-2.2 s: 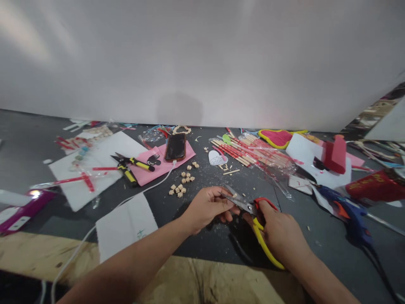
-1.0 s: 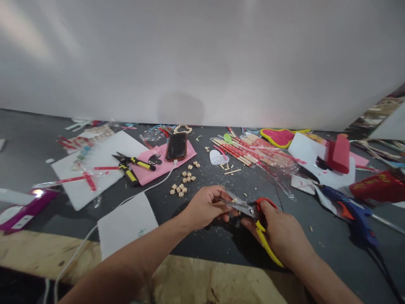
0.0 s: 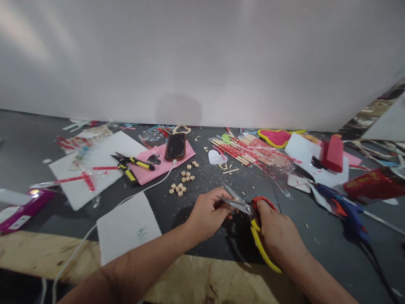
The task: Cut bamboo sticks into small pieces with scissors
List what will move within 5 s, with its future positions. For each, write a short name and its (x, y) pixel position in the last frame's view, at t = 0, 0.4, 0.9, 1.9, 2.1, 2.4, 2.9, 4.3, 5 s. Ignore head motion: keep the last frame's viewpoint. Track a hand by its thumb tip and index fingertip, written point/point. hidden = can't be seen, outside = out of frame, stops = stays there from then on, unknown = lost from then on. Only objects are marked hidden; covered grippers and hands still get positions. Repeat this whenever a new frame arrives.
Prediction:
red and yellow handled scissors: (253, 216) (252, 216) (255, 224) (273, 210) (282, 202) (281, 201) (280, 203) (272, 206) (253, 212)
bamboo stick: hidden hidden (226, 214) (253, 188) (262, 181) (262, 180) (259, 182) (253, 188) hidden
left hand: (234, 205)/(234, 206) (233, 205)/(233, 207) (236, 217)/(233, 214) (237, 201)/(235, 200) (224, 183)/(226, 183) (231, 200)/(232, 189) (240, 223)/(240, 210) (221, 187)/(217, 167) (232, 207)/(234, 205)
right hand: (256, 216)/(255, 215) (255, 217)/(253, 213) (256, 223)/(250, 215) (259, 203)/(263, 199) (266, 195)/(269, 194) (264, 195)/(269, 195) (263, 196)/(267, 193) (259, 202)/(263, 197) (248, 215)/(251, 202)

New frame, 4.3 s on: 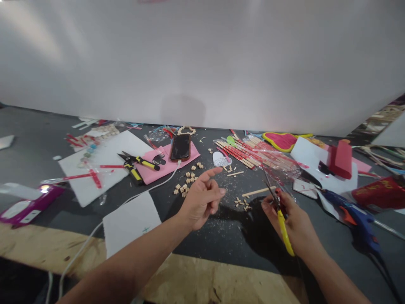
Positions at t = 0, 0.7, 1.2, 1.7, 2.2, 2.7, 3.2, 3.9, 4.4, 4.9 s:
red and yellow handled scissors: (278, 211) (258, 217) (255, 212) (254, 216) (255, 222) (257, 226) (255, 216) stops
left hand: (227, 190)/(223, 170) (237, 211)/(239, 209) (233, 204)/(235, 205) (233, 203)/(238, 215) (240, 212)/(233, 218) (239, 212)/(235, 218) (241, 205)/(238, 206) (241, 210)/(239, 212) (240, 205)/(237, 204) (238, 207)/(236, 209)
right hand: (264, 206)/(269, 202) (253, 219)/(256, 206) (255, 222)/(258, 200) (252, 224)/(255, 205) (245, 233)/(254, 210) (248, 228)/(255, 217) (252, 222)/(258, 214) (253, 224)/(259, 217) (257, 220)/(259, 215) (247, 228)/(259, 212)

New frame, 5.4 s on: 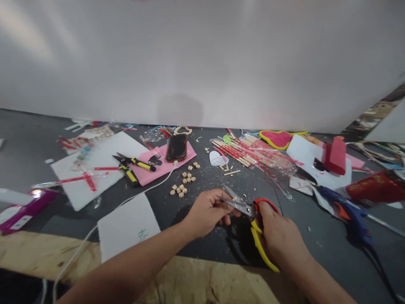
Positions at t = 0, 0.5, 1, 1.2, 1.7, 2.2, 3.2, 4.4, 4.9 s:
red and yellow handled scissors: (253, 217) (252, 215) (253, 218) (253, 217) (253, 216) (255, 223) (255, 222) (253, 218) (256, 228)
left hand: (236, 205)/(233, 207) (232, 204)/(232, 205) (235, 209)/(232, 213) (236, 207)/(233, 209) (235, 202)/(232, 204) (233, 216)/(229, 217) (233, 208)/(229, 210) (233, 203)/(233, 206) (232, 222)/(229, 224)
right hand: (256, 221)/(256, 215) (252, 219)/(256, 214) (248, 224)/(256, 212) (253, 218)/(257, 214) (256, 218)/(256, 212) (260, 226)/(255, 216) (257, 221)/(254, 212) (258, 221)/(255, 213) (260, 224)/(253, 218)

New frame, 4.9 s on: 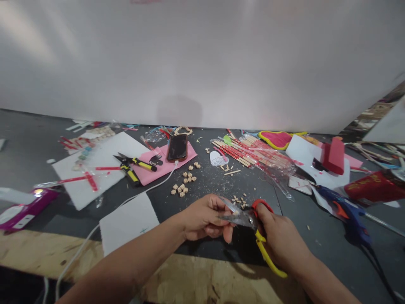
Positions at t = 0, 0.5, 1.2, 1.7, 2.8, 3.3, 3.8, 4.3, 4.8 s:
red and yellow handled scissors: (256, 226) (253, 217) (255, 226) (252, 217) (254, 221) (256, 215) (262, 213) (252, 212) (251, 213)
left hand: (233, 220)/(229, 222) (236, 200)/(233, 200) (233, 215)/(230, 214) (231, 202)/(229, 205) (233, 206)/(229, 207) (224, 194)/(226, 201) (228, 191)/(226, 192) (233, 198)/(230, 197) (234, 199)/(230, 198)
right hand: (260, 223)/(253, 217) (260, 220)/(254, 209) (258, 225)/(251, 215) (257, 221)/(255, 214) (259, 223)/(254, 213) (253, 218)/(258, 212) (250, 218)/(261, 204) (244, 225)/(254, 208) (243, 226)/(253, 209)

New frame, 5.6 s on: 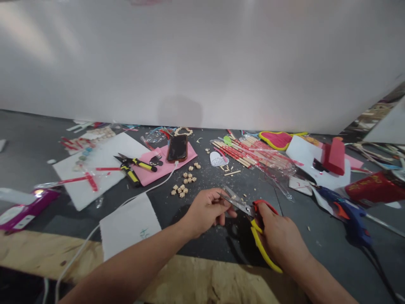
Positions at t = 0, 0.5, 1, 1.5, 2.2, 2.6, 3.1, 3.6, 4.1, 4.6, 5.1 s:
red and yellow handled scissors: (253, 217) (256, 220) (253, 217) (255, 221) (257, 220) (256, 216) (284, 195) (282, 199) (292, 193) (289, 194) (285, 194)
right hand: (259, 220)/(255, 212) (262, 223)/(255, 212) (259, 221)/(254, 212) (259, 220)/(254, 212) (258, 223)/(254, 210) (248, 224)/(253, 211) (273, 199)/(280, 198) (274, 200)/(282, 201) (281, 195)/(290, 197) (278, 196)/(290, 200) (277, 199)/(284, 197)

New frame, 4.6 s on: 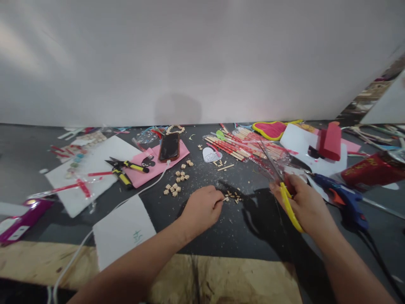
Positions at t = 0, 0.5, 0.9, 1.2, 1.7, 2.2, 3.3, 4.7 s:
red and yellow handled scissors: (282, 184) (279, 184) (277, 185) (276, 185) (272, 186) (271, 188) (248, 204) (248, 207)
left hand: (220, 200)/(223, 204) (221, 200)/(222, 205) (221, 201)/(224, 205) (221, 200)/(223, 204) (221, 198)/(222, 202) (221, 198)/(222, 201) (221, 190)/(225, 192) (220, 192)/(226, 204)
right hand: (271, 187)/(283, 190) (271, 189)/(278, 188) (270, 190)/(276, 187) (269, 191)/(275, 188) (267, 192)/(272, 188) (266, 192)/(270, 187) (243, 215)/(251, 201) (241, 219)/(249, 203)

